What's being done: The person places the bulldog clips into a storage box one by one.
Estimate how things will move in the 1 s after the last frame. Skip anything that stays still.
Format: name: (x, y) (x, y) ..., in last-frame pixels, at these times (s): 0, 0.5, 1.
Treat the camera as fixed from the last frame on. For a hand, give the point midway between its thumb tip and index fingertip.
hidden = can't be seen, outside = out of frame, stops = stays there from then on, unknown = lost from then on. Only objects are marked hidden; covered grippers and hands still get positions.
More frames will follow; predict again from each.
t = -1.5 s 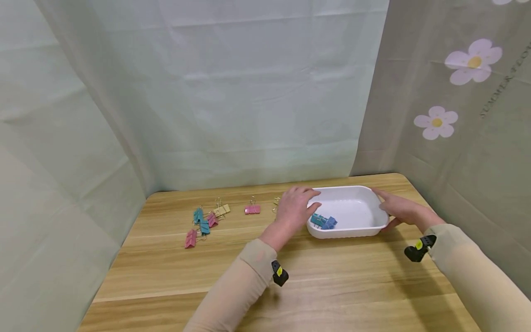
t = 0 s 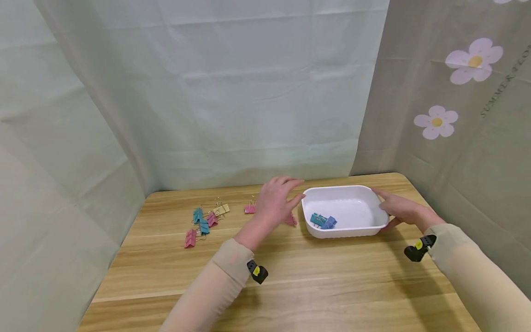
left hand: (296, 189) (281, 188) (270, 188)

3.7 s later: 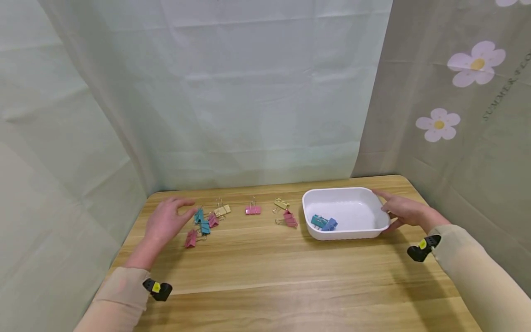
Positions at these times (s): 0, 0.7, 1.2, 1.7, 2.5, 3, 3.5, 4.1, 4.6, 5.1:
teal bulldog clip: (205, 228) (205, 228) (205, 228) (205, 228) (205, 228) (205, 228) (204, 226) (205, 221) (214, 219) (224, 219)
left hand: (186, 207) (180, 217) (179, 222) (181, 225) (184, 230) (184, 228) (181, 227) (183, 221) (191, 218) (203, 216)

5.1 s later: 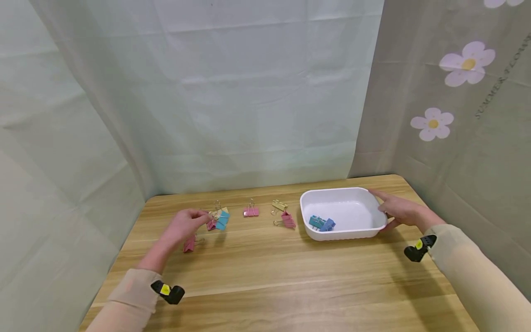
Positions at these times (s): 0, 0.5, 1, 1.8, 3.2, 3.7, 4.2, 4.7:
teal bulldog clip: (222, 220) (233, 220) (249, 216) (271, 210) (297, 208) (303, 206) (307, 203) (313, 204)
left hand: (201, 219) (214, 215) (230, 212) (251, 206) (277, 202) (284, 199) (288, 199) (294, 200)

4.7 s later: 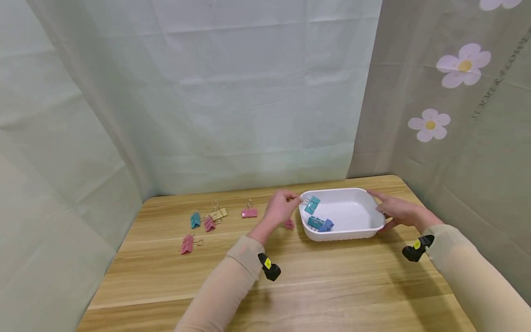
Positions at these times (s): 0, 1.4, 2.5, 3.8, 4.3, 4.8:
left hand: (293, 201) (284, 193) (274, 191) (234, 192) (217, 196) (206, 198)

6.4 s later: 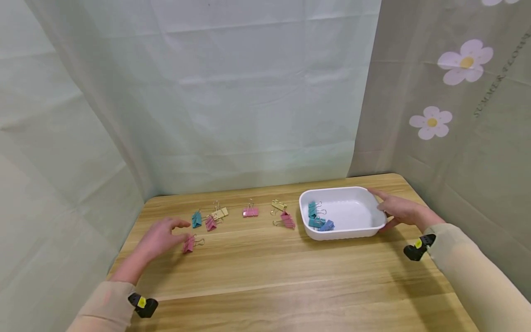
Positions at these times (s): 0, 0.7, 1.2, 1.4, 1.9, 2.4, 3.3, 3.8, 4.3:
pink bulldog clip: (188, 244) (188, 244) (190, 246) (190, 246) (190, 246) (190, 246) (192, 245) (197, 238) (200, 232)
left hand: (181, 232) (184, 237) (185, 240) (185, 242) (184, 242) (184, 241) (184, 240) (187, 235) (190, 229)

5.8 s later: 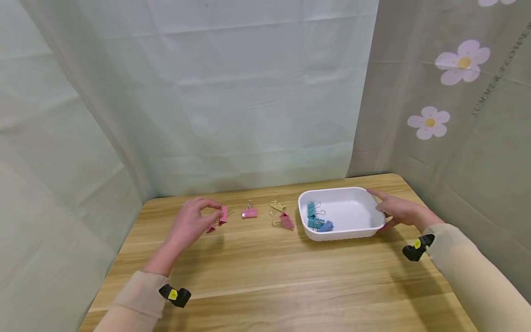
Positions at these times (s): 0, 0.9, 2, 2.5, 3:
pink bulldog clip: (223, 214) (241, 210) (264, 204) (274, 206) (283, 206)
left hand: (212, 211) (232, 206) (255, 201) (266, 202) (275, 202)

